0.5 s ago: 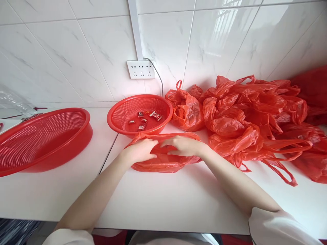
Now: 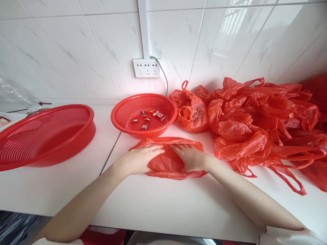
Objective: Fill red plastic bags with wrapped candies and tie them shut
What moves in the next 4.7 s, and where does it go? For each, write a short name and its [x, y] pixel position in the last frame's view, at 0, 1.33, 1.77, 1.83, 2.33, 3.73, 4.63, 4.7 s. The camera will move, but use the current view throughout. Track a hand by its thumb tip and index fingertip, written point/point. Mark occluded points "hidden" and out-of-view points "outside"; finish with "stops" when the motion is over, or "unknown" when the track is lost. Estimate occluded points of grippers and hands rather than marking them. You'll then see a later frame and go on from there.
red plastic bag: [168, 159] [160, 160] [158, 160] [158, 160] [161, 164] stops
small round red colander basket: [144, 116] [144, 116] [144, 116] [144, 116] [138, 114] [143, 96] [144, 99] [144, 100]
small orange-red wrapped candy: hidden hidden hidden hidden hidden [162, 132] [159, 142] [160, 143]
small red and gold wrapped candy: [151, 112] [151, 112] [151, 112] [151, 112] [141, 106] [155, 128] stops
dark brown wrapped candy: [144, 113] [144, 113] [144, 113] [144, 113] [133, 110] [146, 133] stops
small red wrapped candy: [135, 120] [135, 120] [135, 120] [135, 120] [124, 124] [135, 128] stops
larger red candy packet with white edges: [159, 115] [159, 115] [159, 115] [159, 115] [152, 109] [163, 120] stops
left hand: [152, 165]/[165, 152] [149, 165]/[153, 148] [137, 133]/[145, 140] [135, 132]/[146, 140] [139, 141]/[148, 139] [141, 145]/[146, 143] stops
right hand: [182, 172]/[170, 145] [184, 170]/[167, 143] [188, 166]/[170, 144] [187, 165]/[169, 145] [167, 140]/[157, 132] [166, 136]/[157, 126] [165, 145]/[161, 141] [166, 146]/[162, 143]

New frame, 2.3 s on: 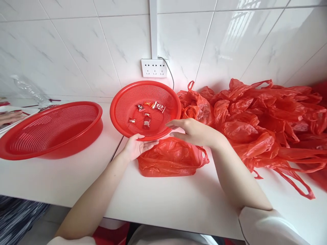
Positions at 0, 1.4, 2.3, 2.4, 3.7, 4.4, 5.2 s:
small round red colander basket: [146, 111] [152, 94] [152, 96] [152, 97] [160, 100] [147, 95] [152, 89]
small orange-red wrapped candy: hidden [168, 129] [166, 138] [166, 139] hidden hidden [173, 157]
small red and gold wrapped candy: [148, 103] [161, 125] [162, 126] [163, 127] hidden [167, 131] [163, 151]
dark brown wrapped candy: [141, 108] [152, 130] [153, 131] [153, 131] [156, 133] [151, 129] [150, 130]
small red wrapped candy: [132, 120] [142, 125] [143, 126] [143, 126] [147, 128] [140, 125] [139, 123]
red candy packet with white label: [147, 123] [152, 121] [153, 122] [153, 122] [157, 124] [149, 120] [150, 118]
larger red candy packet with white edges: [159, 107] [170, 119] [170, 119] [170, 120] [174, 123] [165, 118] [166, 117]
left hand: [146, 137]/[154, 136] [147, 141]/[153, 139] [148, 142]/[154, 140] [148, 142]/[155, 140] [154, 145]/[160, 140] [148, 140]/[155, 137] [151, 142]/[154, 139]
right hand: [174, 136]/[164, 128] [172, 133]/[164, 123] [172, 142]/[168, 138] [172, 143]/[169, 140] [168, 136]/[159, 133] [169, 131]/[161, 128] [168, 137]/[164, 139]

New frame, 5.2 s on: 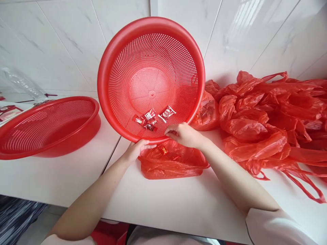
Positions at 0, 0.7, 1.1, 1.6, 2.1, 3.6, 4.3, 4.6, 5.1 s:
small round red colander basket: [151, 82] [151, 83] [160, 82] [167, 83] [157, 83] [143, 80] [149, 87] [151, 87] [172, 80]
dark brown wrapped candy: [150, 127] [155, 137] [166, 129] [172, 131] [180, 149] stops
small red wrapped candy: [138, 120] [145, 125] [144, 124] [155, 128] [153, 128] [164, 138] [170, 156] stops
small red and white wrapped candy: [152, 121] [155, 124] [156, 125] [164, 132] [164, 120] hidden hidden hidden [166, 122]
red candy packet with white label: [150, 115] [154, 118] [154, 118] [157, 119] [154, 120] [153, 125] [151, 128] [156, 123] [159, 122]
larger red candy packet with white edges: [167, 114] [168, 114] [170, 115] [172, 118] [171, 116] [166, 112] [170, 115] [170, 115] [179, 119]
left hand: [151, 140]/[154, 138] [152, 142]/[158, 139] [151, 142]/[155, 137] [151, 144]/[156, 142] [151, 142]/[156, 140] [148, 138]/[155, 136] [152, 142]/[158, 139] [153, 142]/[158, 141] [156, 147]/[162, 145]
right hand: [169, 135]/[165, 137] [159, 151]/[153, 131] [165, 128]/[161, 129] [171, 130]/[168, 128] [177, 126]/[176, 127] [165, 141]/[166, 139] [158, 147]/[150, 136] [158, 145]/[154, 131] [161, 135]/[157, 129]

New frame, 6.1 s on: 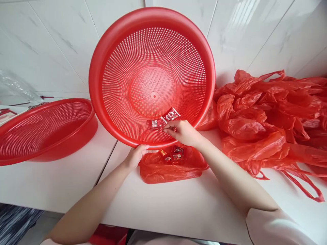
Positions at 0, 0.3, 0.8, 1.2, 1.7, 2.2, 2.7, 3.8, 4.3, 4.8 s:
small round red colander basket: [152, 80] [164, 83] [153, 89] [148, 85] [149, 86] [150, 88] [163, 92] [153, 90] [156, 91] [164, 91]
red candy packet with white label: [154, 124] [156, 132] [163, 137] [164, 130] [165, 131] [159, 159] stops
larger red candy packet with white edges: [171, 115] [175, 120] [171, 118] [168, 115] [169, 116] [168, 118] [164, 134] [170, 121] [167, 125] [168, 130]
right hand: [166, 132]/[163, 132] [159, 145]/[153, 132] [164, 139]/[158, 136] [165, 130]/[163, 127] [166, 131]/[163, 128] [167, 130]/[169, 133] [167, 148]/[161, 133] [172, 121]/[169, 121] [174, 126]/[167, 124] [168, 133]/[168, 125]

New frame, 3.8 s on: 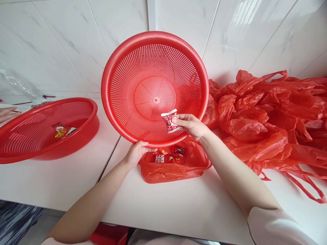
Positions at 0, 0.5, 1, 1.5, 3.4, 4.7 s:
small round red colander basket: [155, 90] [158, 91] [167, 90] [145, 77] [131, 104] [131, 104]
larger red candy packet with white edges: [172, 121] [168, 124] [169, 130] [176, 133] [178, 149] hidden
left hand: [149, 142]/[154, 140] [150, 143]/[156, 139] [152, 145]/[158, 141] [144, 140]/[150, 140] [139, 166]/[134, 166] [118, 158]/[103, 151]
right hand: [173, 120]/[170, 121] [175, 125]/[168, 124] [169, 133]/[169, 124] [181, 141]/[170, 131] [206, 149]/[197, 140] [243, 75]/[237, 66]

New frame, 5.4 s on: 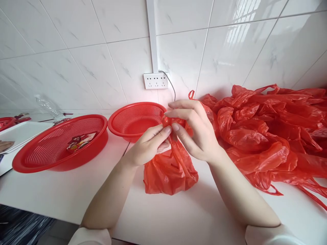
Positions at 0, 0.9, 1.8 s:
red plastic bag: [170, 167] [167, 152] [170, 153]
left hand: [173, 129]/[171, 143] [166, 139]/[169, 143] [147, 128]/[138, 134]
right hand: [177, 129]/[164, 121] [181, 121]/[172, 114] [190, 108]/[182, 113]

